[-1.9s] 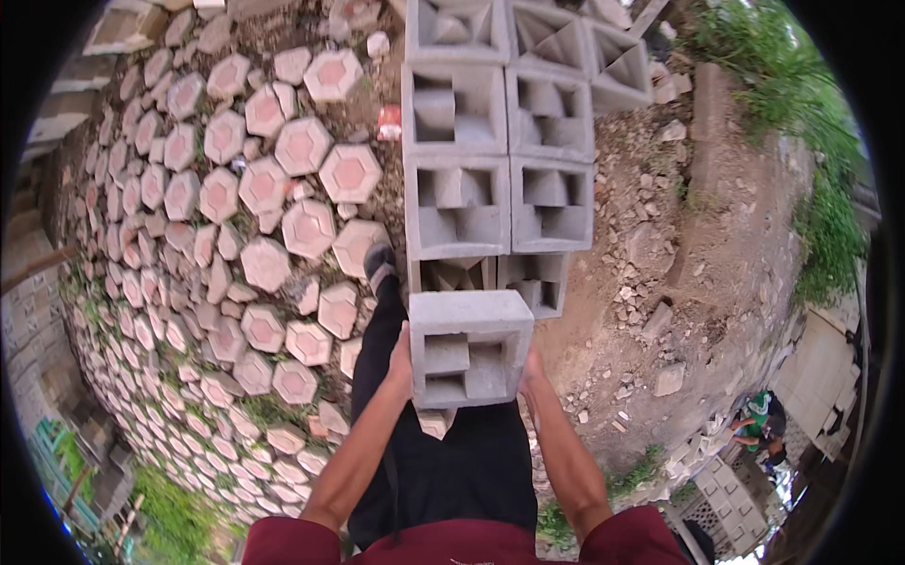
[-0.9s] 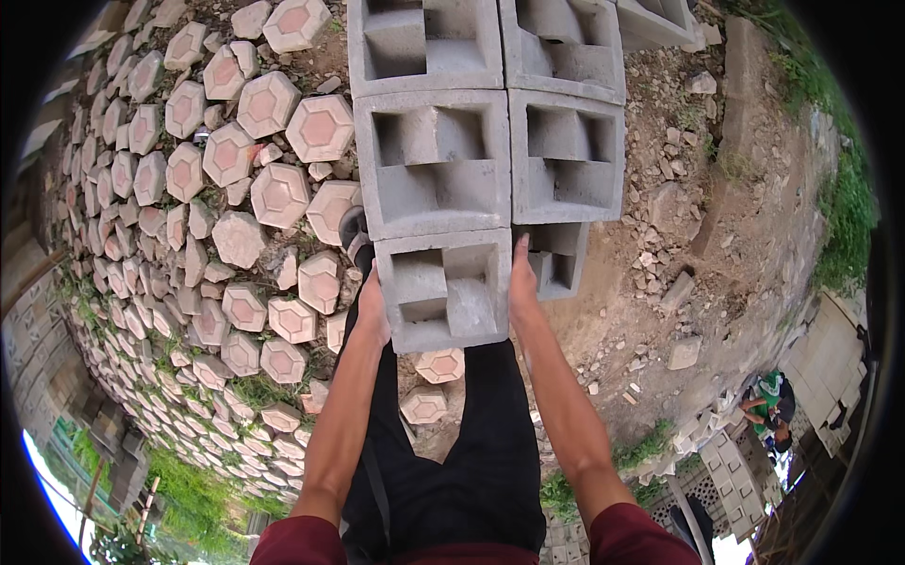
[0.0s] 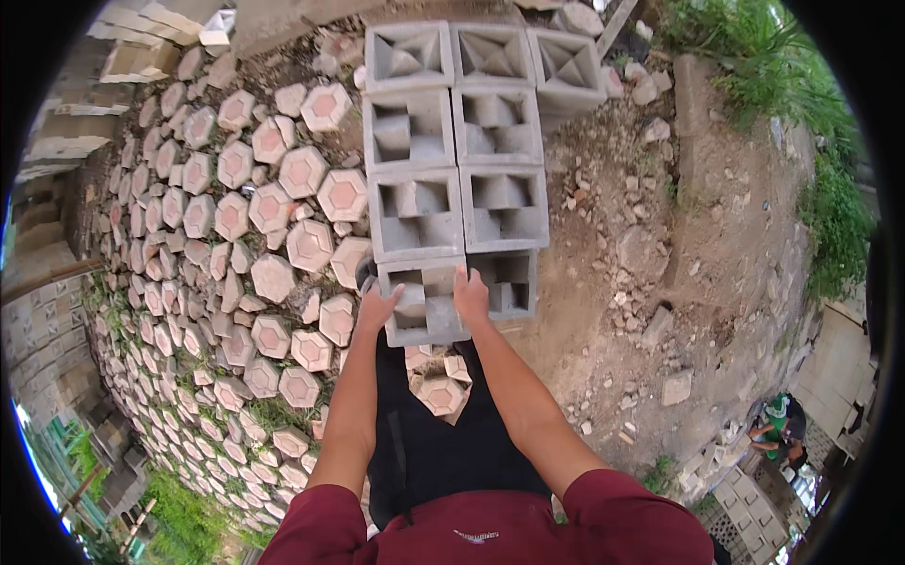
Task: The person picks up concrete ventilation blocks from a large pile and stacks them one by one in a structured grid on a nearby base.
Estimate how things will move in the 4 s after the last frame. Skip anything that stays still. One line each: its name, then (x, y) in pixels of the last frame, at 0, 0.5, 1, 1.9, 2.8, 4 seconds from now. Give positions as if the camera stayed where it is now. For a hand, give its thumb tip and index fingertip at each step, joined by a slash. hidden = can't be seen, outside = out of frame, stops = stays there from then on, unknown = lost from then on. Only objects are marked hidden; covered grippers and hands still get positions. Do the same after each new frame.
left hand: (404, 287)/(388, 279) (403, 359)/(404, 336) (432, 448)/(429, 427) outside outside outside
right hand: (462, 269)/(466, 275) (516, 351)/(515, 353) (493, 509)/(489, 493) outside outside outside

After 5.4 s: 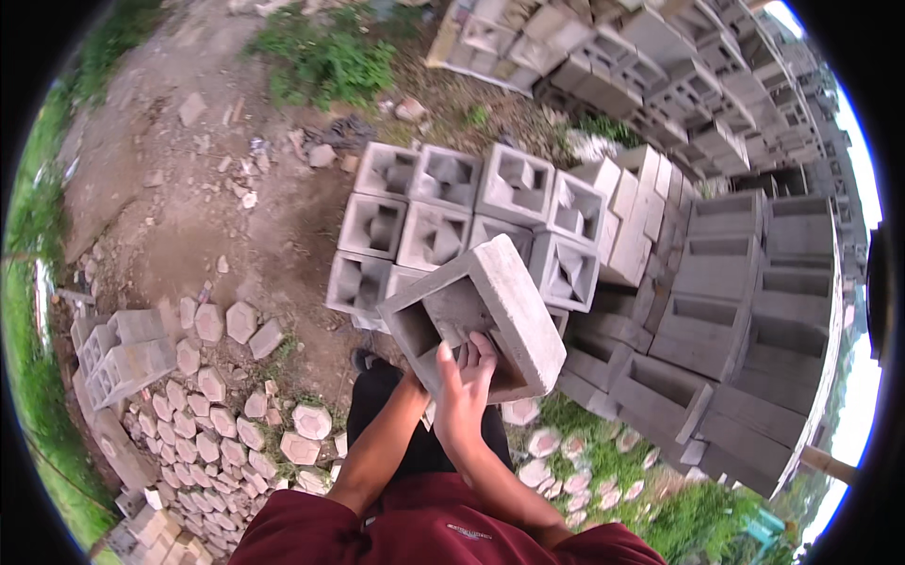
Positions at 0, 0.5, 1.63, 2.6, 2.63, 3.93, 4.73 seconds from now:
gray concrete ventilation block: (471, 325) (246, 403) (81, 369) (42, 273) (41, 273) (81, 310) (109, 322)
left hand: (435, 318)/(461, 321) (220, 401)/(241, 379) (82, 402)/(79, 394) (36, 310)/(42, 294) (35, 309)/(41, 295) (89, 332)/(90, 330) (120, 338)/(123, 336)
right hand: (443, 353)/(471, 332) (263, 345)/(283, 334) (78, 309)/(90, 321) (46, 233)/(50, 244) (45, 235)/(49, 246) (77, 300)/(88, 307) (105, 312)/(110, 317)

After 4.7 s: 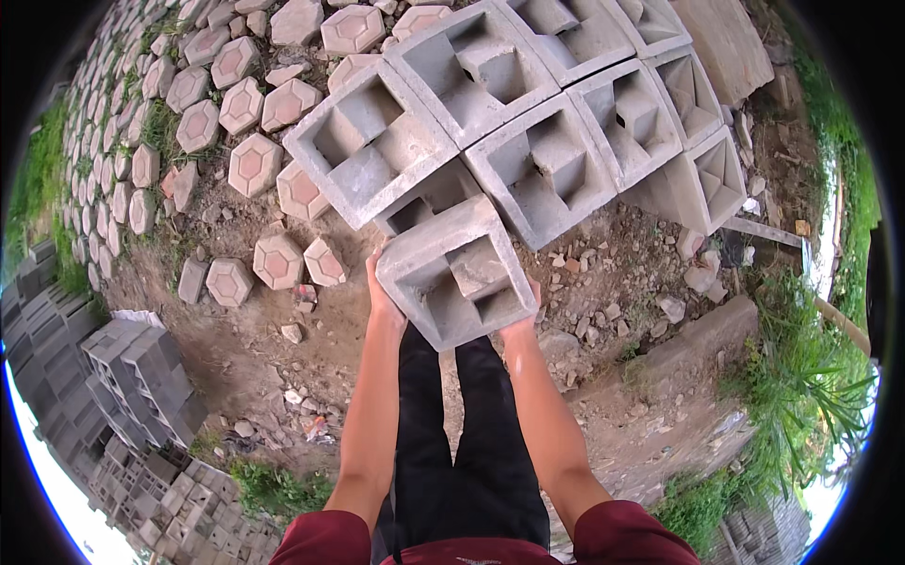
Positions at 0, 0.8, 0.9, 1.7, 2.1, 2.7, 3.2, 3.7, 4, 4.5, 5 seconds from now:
gray concrete ventilation block: (457, 277) (459, 269) (459, 269) (451, 244) (457, 226) (461, 181) stops
left hand: (375, 251)/(398, 239) (368, 242)/(399, 233) (365, 242)/(397, 232) (357, 236)/(383, 220) (373, 232)/(400, 220) (262, 419)/(289, 396) (313, 534)/(322, 516) (251, 538)/(252, 528) (245, 536)/(244, 526) (180, 515)/(178, 505) (175, 526)/(171, 517)
right hand: (530, 277)/(508, 262) (526, 264)/(503, 247) (527, 262)/(503, 245) (525, 239)/(500, 222) (523, 230)/(496, 214) (538, 431)/(489, 414) (423, 464)/(416, 461) (219, 484)/(229, 484) (204, 513)/(213, 511) (126, 469)/(135, 469) (144, 485)/(153, 484)

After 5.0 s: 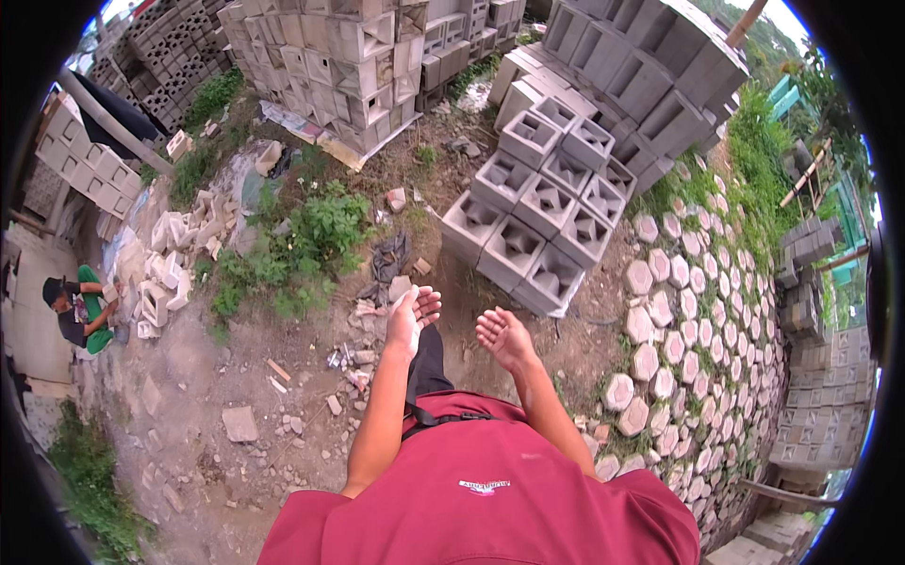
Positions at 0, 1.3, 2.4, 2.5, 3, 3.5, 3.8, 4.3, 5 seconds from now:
gray concrete ventilation block: (529, 136) (529, 136) (530, 144) (528, 142) (528, 142) (514, 115) (519, 86) (465, 89) (353, 163)
left hand: (413, 288)/(429, 291) (459, 39)/(466, 49) (523, 119)/(515, 130) (518, 118)/(508, 128) (514, 114)/(504, 127) (511, 92)/(511, 111) (531, 82)/(535, 97) (527, 95)/(510, 114) (407, 183)/(373, 197)
right hand: (500, 308)/(485, 313) (516, 78)/(507, 83) (525, 137)/(538, 148) (526, 136)/(538, 147) (521, 141)/(534, 150) (509, 105)/(517, 116) (519, 66)/(523, 79) (438, 94)/(448, 121) (280, 164)/(317, 183)

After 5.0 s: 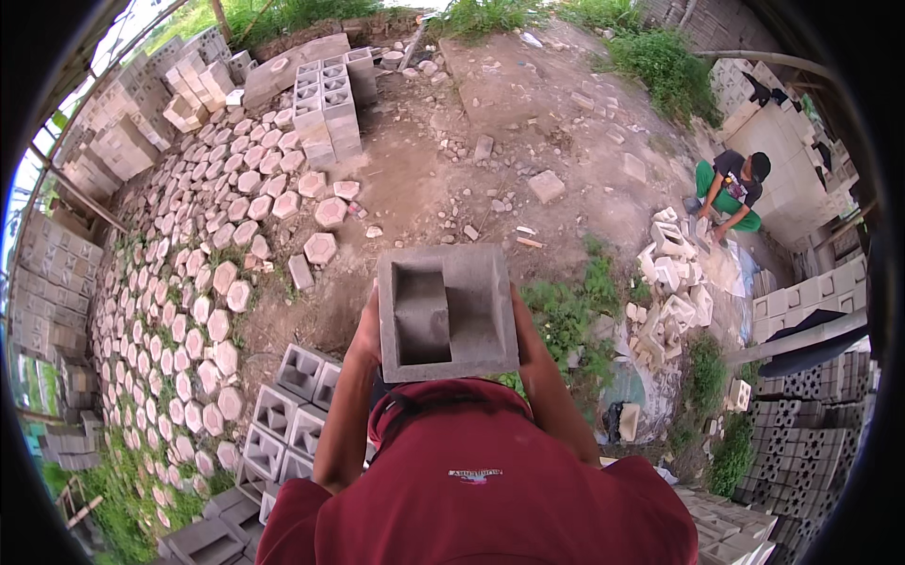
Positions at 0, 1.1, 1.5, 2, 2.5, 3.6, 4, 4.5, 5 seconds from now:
gray concrete ventilation block: (447, 312) (283, 98) (270, 90) (245, 68) (256, 44) (275, 17) (279, 24) (284, 43) (295, 65)
left hand: (378, 280)/(413, 280) (261, 115)/(279, 112) (246, 107)/(261, 104) (226, 74)/(238, 76) (244, 46)/(253, 47) (286, 12)/(289, 19) (291, 19)/(291, 27) (298, 38)/(296, 45) (306, 59)/(307, 66)
right hand: (509, 278)/(473, 286) (306, 76)/(303, 79) (292, 68)/(285, 82) (270, 60)/(261, 70) (279, 37)/(275, 45) (281, 23)/(286, 27) (282, 32)/(286, 36) (289, 52)/(292, 56) (299, 76)/(302, 78)

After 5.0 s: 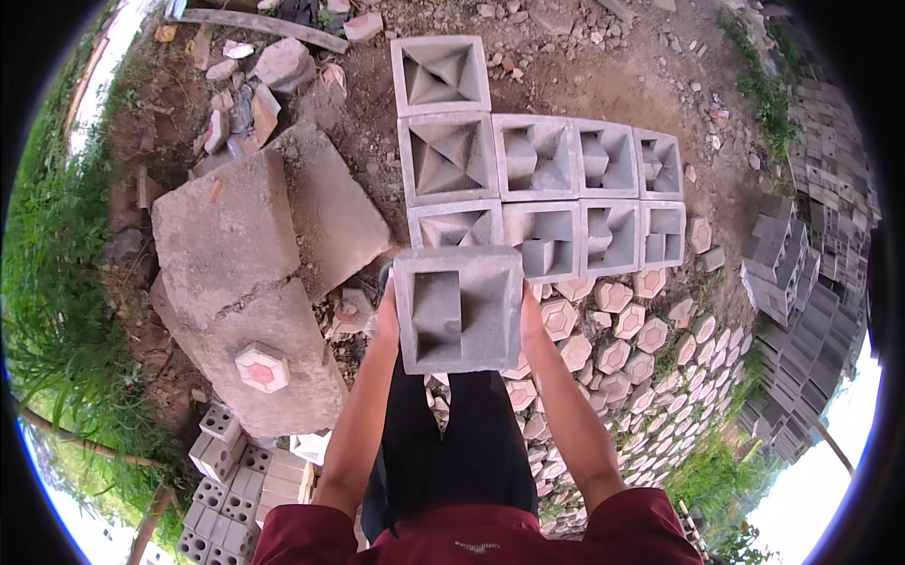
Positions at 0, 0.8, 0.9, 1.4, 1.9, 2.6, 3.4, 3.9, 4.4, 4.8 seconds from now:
gray concrete ventilation block: (458, 311) (459, 264) (459, 262) (459, 261) (457, 262) (461, 265) (461, 265) (461, 265) hidden hidden
left hand: (391, 274)/(413, 267) (393, 241)/(415, 235) (393, 240)/(414, 235) (393, 242)/(409, 239) (394, 244)/(411, 242) (390, 240)/(394, 239) (622, 398)/(612, 396) (687, 402)/(675, 402) (715, 408)/(706, 408) (758, 362)/(751, 363)
right hand: (523, 279)/(506, 271) (519, 231)/(501, 235) (521, 232)/(505, 232) (519, 235)/(503, 236) (518, 235)/(501, 235) (522, 239)/(526, 241) (639, 438)/(628, 426) (666, 441)/(659, 435) (690, 434)/(681, 428) (744, 393)/(735, 391)

